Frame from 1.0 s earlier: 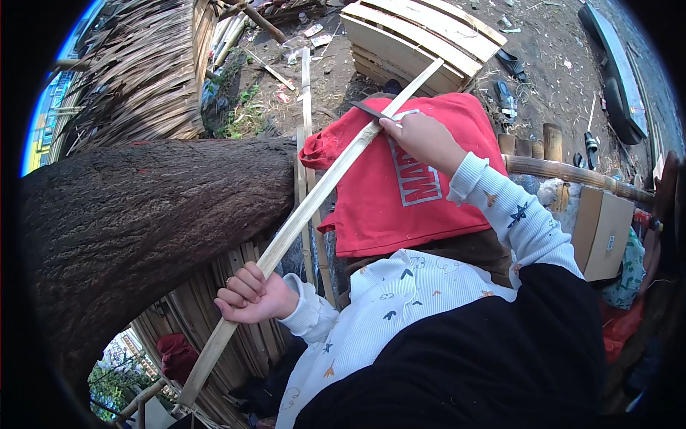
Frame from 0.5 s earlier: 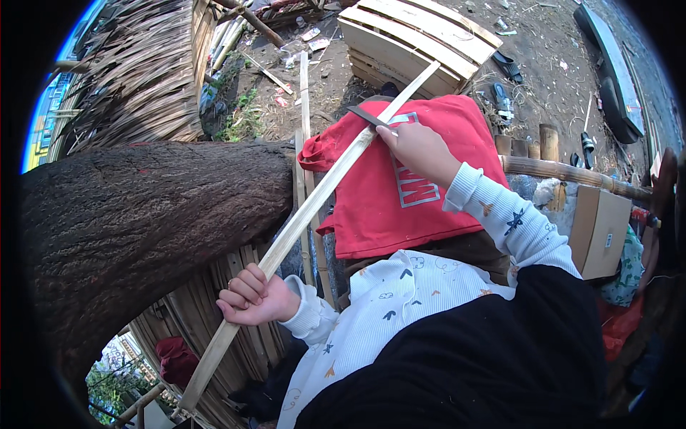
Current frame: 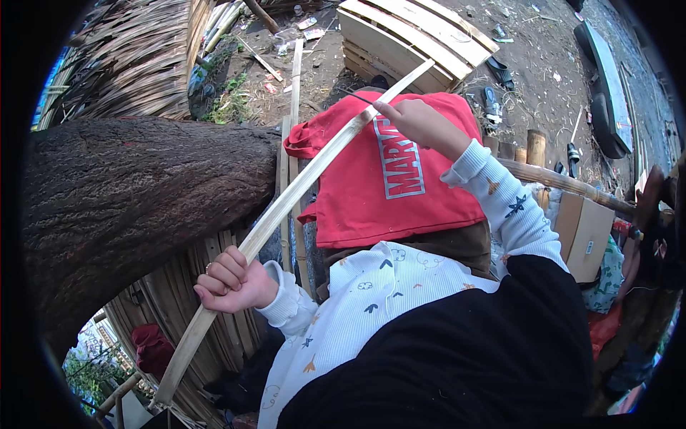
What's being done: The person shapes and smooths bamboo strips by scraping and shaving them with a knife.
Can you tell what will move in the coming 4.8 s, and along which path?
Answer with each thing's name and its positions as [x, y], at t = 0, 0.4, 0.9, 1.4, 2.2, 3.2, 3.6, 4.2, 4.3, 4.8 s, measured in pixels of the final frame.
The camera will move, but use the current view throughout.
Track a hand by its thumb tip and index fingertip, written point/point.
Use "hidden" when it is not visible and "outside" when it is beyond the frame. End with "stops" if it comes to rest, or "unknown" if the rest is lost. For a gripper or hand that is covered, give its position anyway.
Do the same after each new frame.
long pale bamboo strip: [298, 188] [294, 188] [292, 190] [295, 189] [289, 203] [286, 206] [277, 211] [249, 225] [248, 222] [260, 223]
dark-bladed knife: [368, 102] [360, 107] [349, 114] [351, 108] [369, 115] [369, 119] [333, 158] [359, 143] [360, 137] [374, 136]
left hand: [190, 281]/[223, 288] [193, 269]/[223, 278] [195, 266]/[224, 274] [201, 260]/[228, 270] [215, 251]/[241, 262] [182, 290]/[209, 299] [174, 313]/[197, 311] [171, 317]/[189, 291] [173, 317]/[189, 296] [180, 313]/[209, 294]
right hand: [383, 107]/[386, 114] [375, 109]/[390, 128] [364, 121]/[385, 139] [367, 122]/[384, 140] [375, 125]/[399, 134] [376, 128]/[400, 142] [349, 170]/[378, 178] [373, 152]/[394, 172] [375, 147]/[394, 167] [386, 147]/[396, 166]

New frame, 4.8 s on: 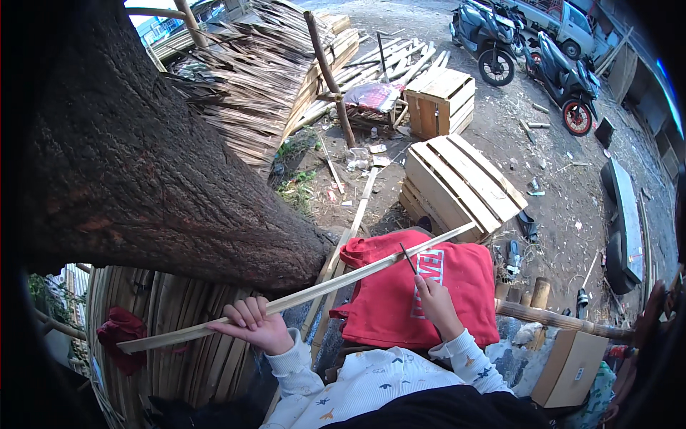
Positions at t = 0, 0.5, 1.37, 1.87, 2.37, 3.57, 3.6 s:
long pale bamboo strip: [313, 293] [358, 271] [349, 276] stops

